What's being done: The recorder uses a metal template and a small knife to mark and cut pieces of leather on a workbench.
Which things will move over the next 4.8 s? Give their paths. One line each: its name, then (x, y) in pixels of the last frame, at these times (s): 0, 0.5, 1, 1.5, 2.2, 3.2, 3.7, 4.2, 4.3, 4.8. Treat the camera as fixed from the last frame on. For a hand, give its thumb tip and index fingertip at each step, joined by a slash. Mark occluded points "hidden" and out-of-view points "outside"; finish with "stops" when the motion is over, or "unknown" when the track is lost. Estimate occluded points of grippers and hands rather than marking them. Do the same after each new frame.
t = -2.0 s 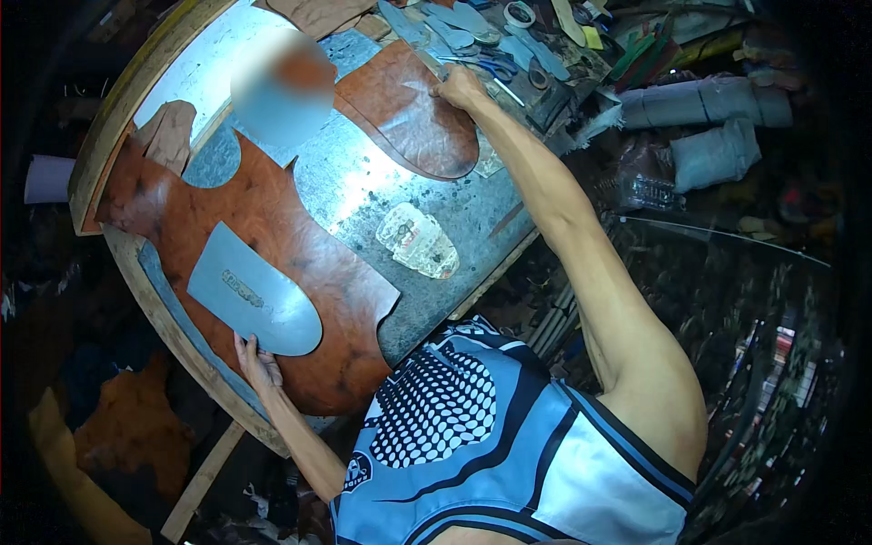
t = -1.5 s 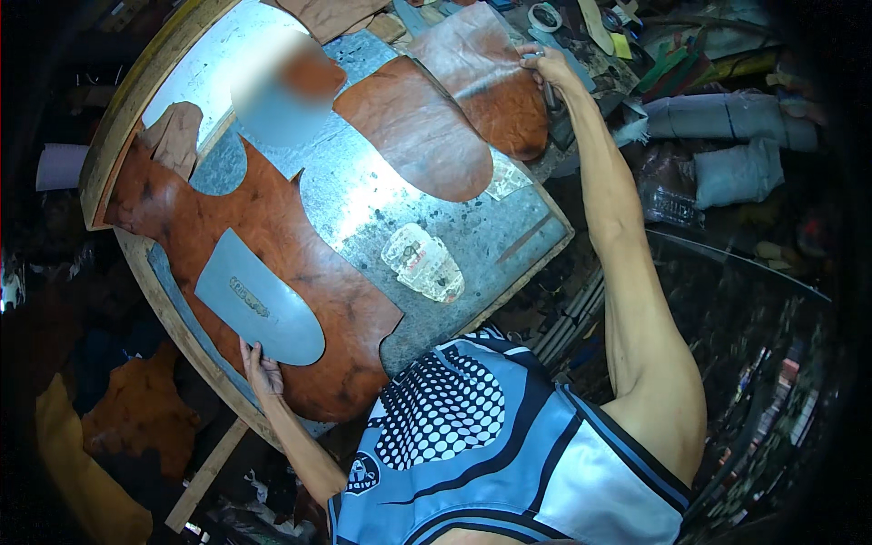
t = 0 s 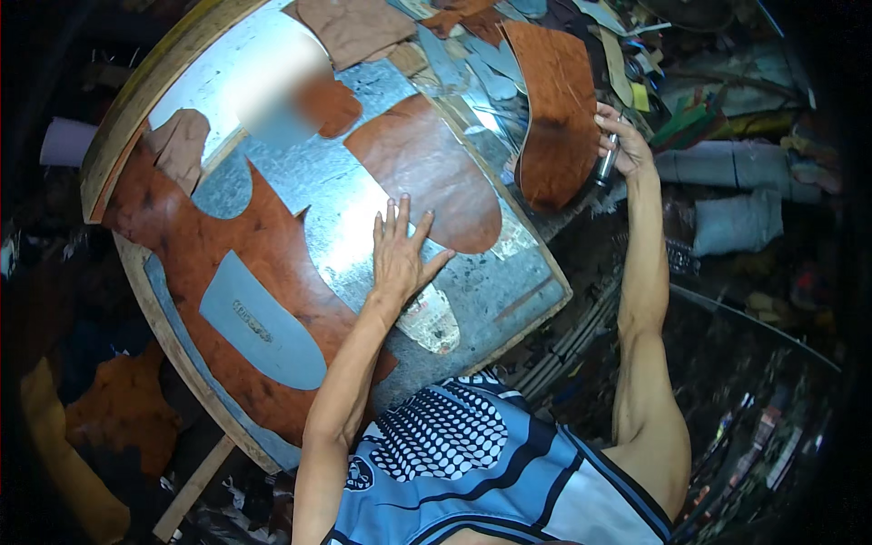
metal template with rounded end: (260, 323) (260, 323) (260, 323) (260, 323) (264, 316) (312, 296) (339, 321) (396, 312) (397, 314) (418, 309)
large brown leather hide: (259, 262) (259, 262) (259, 262) (259, 262) (259, 262) (259, 262) (259, 262) (259, 262) (259, 262) (281, 272)
rounded brown leather cutout: (556, 116) (491, 143) (491, 138) (493, 137) (482, 143) stops
small metal-handled knife: (608, 157) (542, 143) (541, 129) (531, 114) (384, 357) hidden hidden (448, 416) (449, 414) (477, 396)
left hand: (450, 253)/(429, 213) (453, 255)/(432, 218) (444, 244)/(420, 208) (399, 204)/(368, 171) (303, 355)/(264, 330) (297, 400)/(262, 390) (278, 348)/(245, 330) (402, 398)/(386, 359) (396, 403)/(384, 366) (182, 252)/(171, 246)
right hand: (599, 119)/(592, 107) (523, 125)/(521, 118) (523, 123)/(522, 117) (530, 121)/(530, 114) (384, 359)/(375, 345) (373, 354)/(374, 321) (393, 390)/(397, 364) (443, 382)/(445, 377) (446, 383)/(447, 377) (492, 370)/(491, 358)

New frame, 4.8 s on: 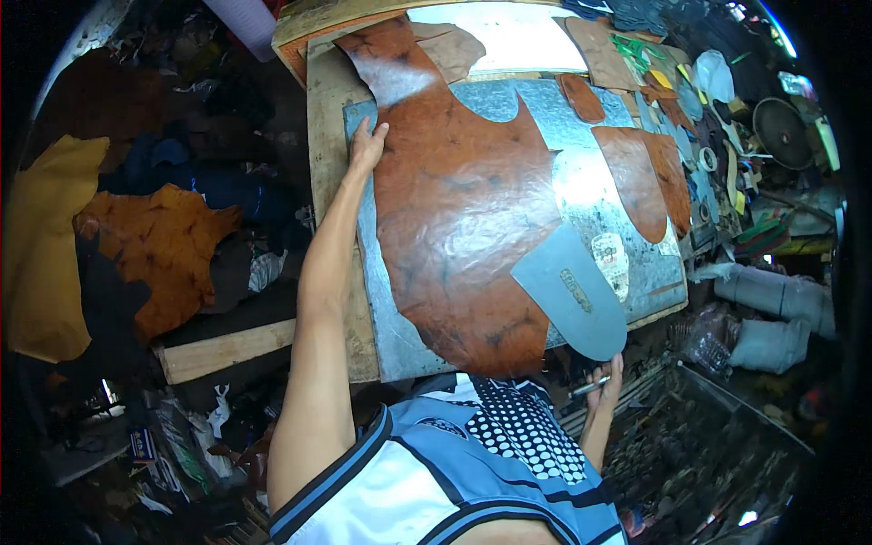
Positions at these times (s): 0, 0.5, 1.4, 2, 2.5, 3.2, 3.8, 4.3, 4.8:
metal template with rounded end: (572, 289) (526, 303) (591, 324) (558, 67) (535, 117) (503, 184) (503, 190) (553, 201) (561, 237)
large brown leather hide: (456, 204) (461, 196) (505, 218) (364, 109) (411, 214) (422, 266) (416, 281) (456, 237) (463, 236)
small metal-handled knife: (591, 386) (558, 402) hidden hidden hidden (559, 286) (561, 283) (569, 296) (600, 352)
left hand: (389, 122)/(369, 114) (378, 92)/(361, 92) (378, 50)/(379, 59) (28, 226)/(30, 216) (588, 367)/(589, 348) (367, 391)/(343, 391) (366, 333)/(365, 322) (423, 216)/(413, 216) (431, 263)/(401, 238)
right hand: (619, 359)/(616, 352) (553, 375)/(553, 368) (623, 397)/(625, 383) (641, 60)/(640, 51) (562, 18)/(562, 16) (556, 241)/(555, 242) (553, 236)/(557, 236) (571, 252)/(575, 248) (605, 310)/(601, 303)

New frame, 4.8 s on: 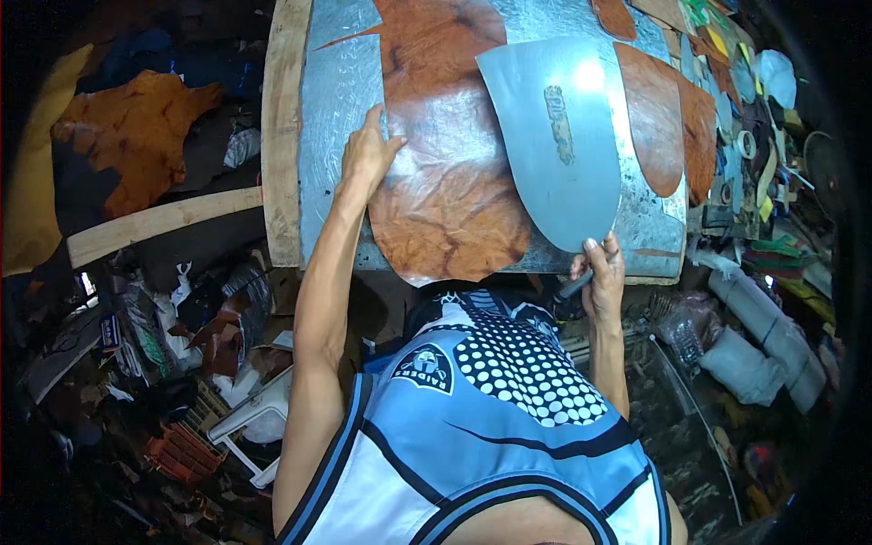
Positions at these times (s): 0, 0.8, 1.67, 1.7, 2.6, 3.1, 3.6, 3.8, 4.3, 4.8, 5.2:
metal template with rounded end: (556, 134) (659, 175) (669, 182) (662, 183) (634, 174) (566, 184) (577, 181) stops
large brown leather hide: (443, 116) (491, 82) (491, 82) (491, 82) (491, 82) (491, 82) (458, 120) (455, 121) (452, 120) (449, 111) (452, 118)
small metal-handled knife: (575, 285) hidden (690, 323) (686, 321) (614, 313) (562, 302) (567, 289) (565, 289) (565, 288) (569, 290) (571, 294)
left hand: (402, 140)/(373, 110) (453, 188)/(447, 157) (496, 185)/(480, 135) (493, 186)/(477, 137) (473, 201)/(463, 139) (435, 289)/(402, 263) (440, 263)/(438, 256) (435, 262)/(437, 256) (436, 260)/(442, 250) (453, 241)/(452, 235) (454, 259)/(457, 253)
right hand: (591, 238)/(589, 229) (775, 154)/(759, 125) (732, 298)/(739, 278) (724, 298)/(732, 278) (645, 286)/(657, 265) (580, 273)/(586, 255) (587, 260)/(590, 244) (584, 262)/(586, 244) (584, 260)/(585, 243) (586, 261)/(587, 245) (588, 265)/(589, 250)

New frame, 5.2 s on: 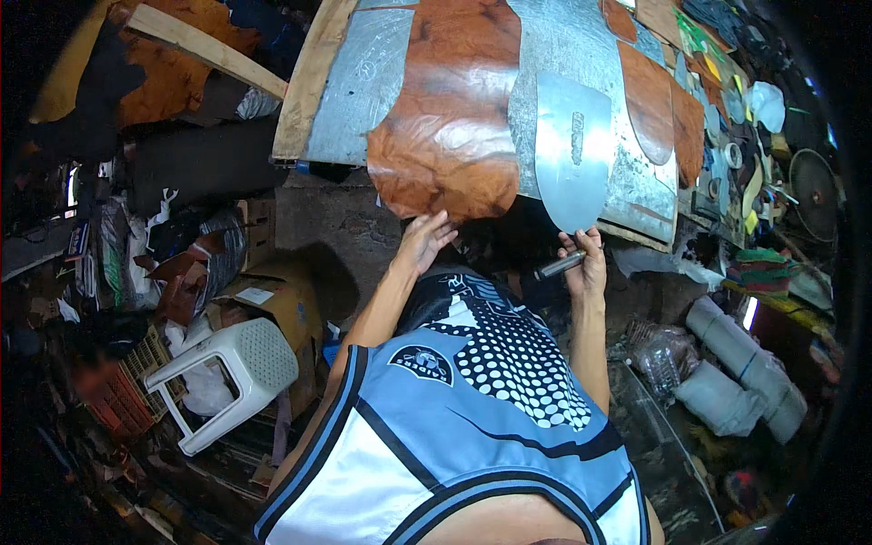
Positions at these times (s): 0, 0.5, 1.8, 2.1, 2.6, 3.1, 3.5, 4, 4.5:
metal template with rounded end: (572, 147) (573, 148) (578, 174) (577, 179) (578, 167) (580, 178) (584, 175) (602, 184) (594, 120)
large brown leather hide: (456, 75) (459, 87) (476, 63) (476, 63) (473, 51) (469, 48) (470, 52) (474, 56) (480, 74)
small metal-handled knife: (561, 264) (562, 268) (566, 295) (552, 302) (569, 282) (586, 297) (587, 294) (572, 302) (566, 251)
left hand: (440, 215)/(444, 212) (424, 257)/(430, 260) (464, 123)/(458, 92) (455, 94)/(448, 65) (407, 124)/(395, 103) (405, 146)/(401, 121) (410, 120)/(401, 106) (427, 137)/(422, 123) (431, 172)/(426, 150)
right hand: (581, 231)/(582, 219) (583, 233)/(583, 222) (590, 252)/(587, 258) (581, 262)/(577, 265) (590, 248)/(590, 246) (595, 256)/(594, 263) (604, 250)/(601, 250) (605, 272)/(605, 262) (597, 218)/(598, 203)

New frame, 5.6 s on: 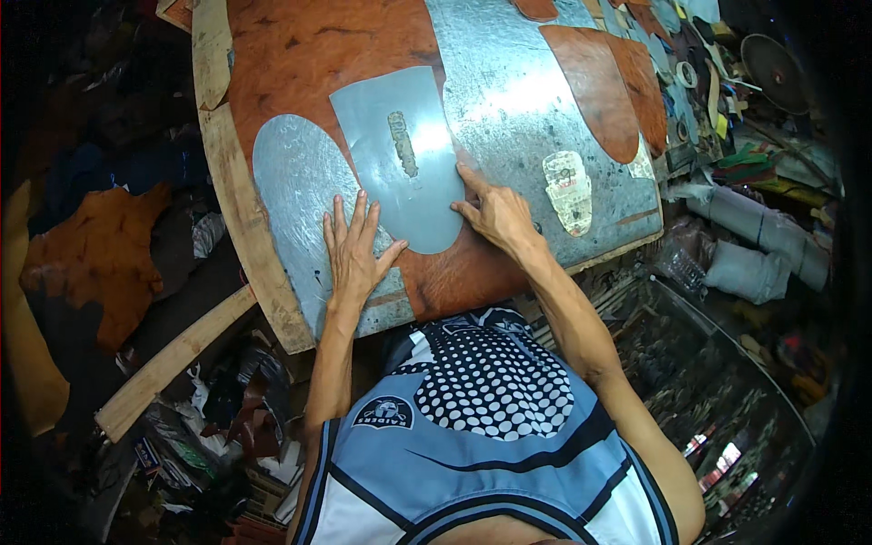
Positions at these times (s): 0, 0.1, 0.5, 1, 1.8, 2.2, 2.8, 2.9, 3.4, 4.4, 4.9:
right hand: (458, 207)/(465, 168) (457, 207)/(463, 168) (462, 207)/(468, 169) (462, 248)/(480, 193) (465, 241)/(477, 198) (460, 247)/(471, 201) (460, 246)/(470, 198) (458, 247)/(468, 200) (502, 271)/(495, 262) (347, 118)/(351, 111) (345, 115)/(349, 109)

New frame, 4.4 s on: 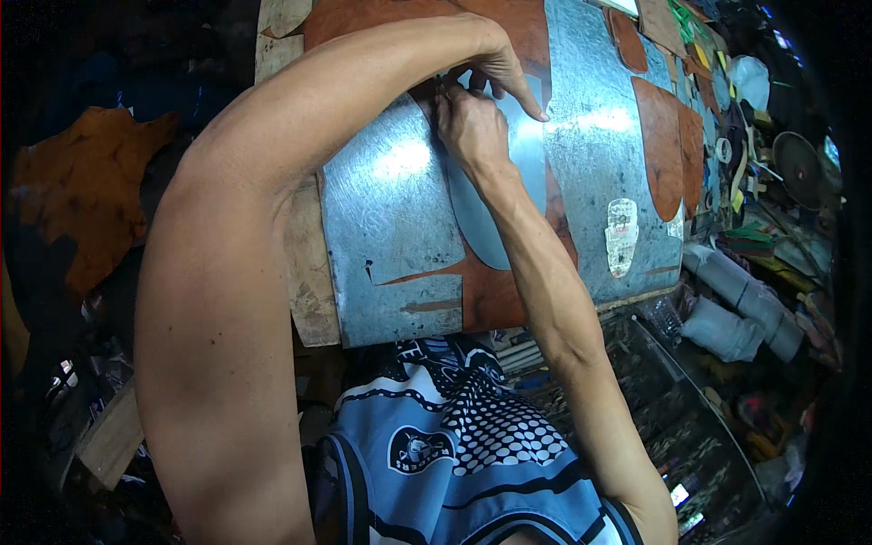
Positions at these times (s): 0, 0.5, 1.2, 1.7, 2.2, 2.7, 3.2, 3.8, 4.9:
small metal-handled knife: hidden hidden hidden (447, 154) (458, 215) (463, 231) (474, 251) (482, 262) (510, 270)
left hand: (540, 131)/(498, 90) (546, 126)/(507, 90) (547, 137)/(505, 94) (470, 131)/(474, 106) (456, 129)/(476, 101) (459, 180)/(490, 103) (456, 182)/(487, 103) (453, 182)/(485, 104) (448, 180)/(474, 101)
right hand: (443, 99)/(445, 93) (442, 96)/(444, 90) (441, 103)/(443, 103) (454, 167)/(457, 150) (463, 221)/(466, 202) (467, 235)/(467, 215) (479, 258)/(477, 241) (490, 271)/(486, 256) (536, 277)/(522, 264)

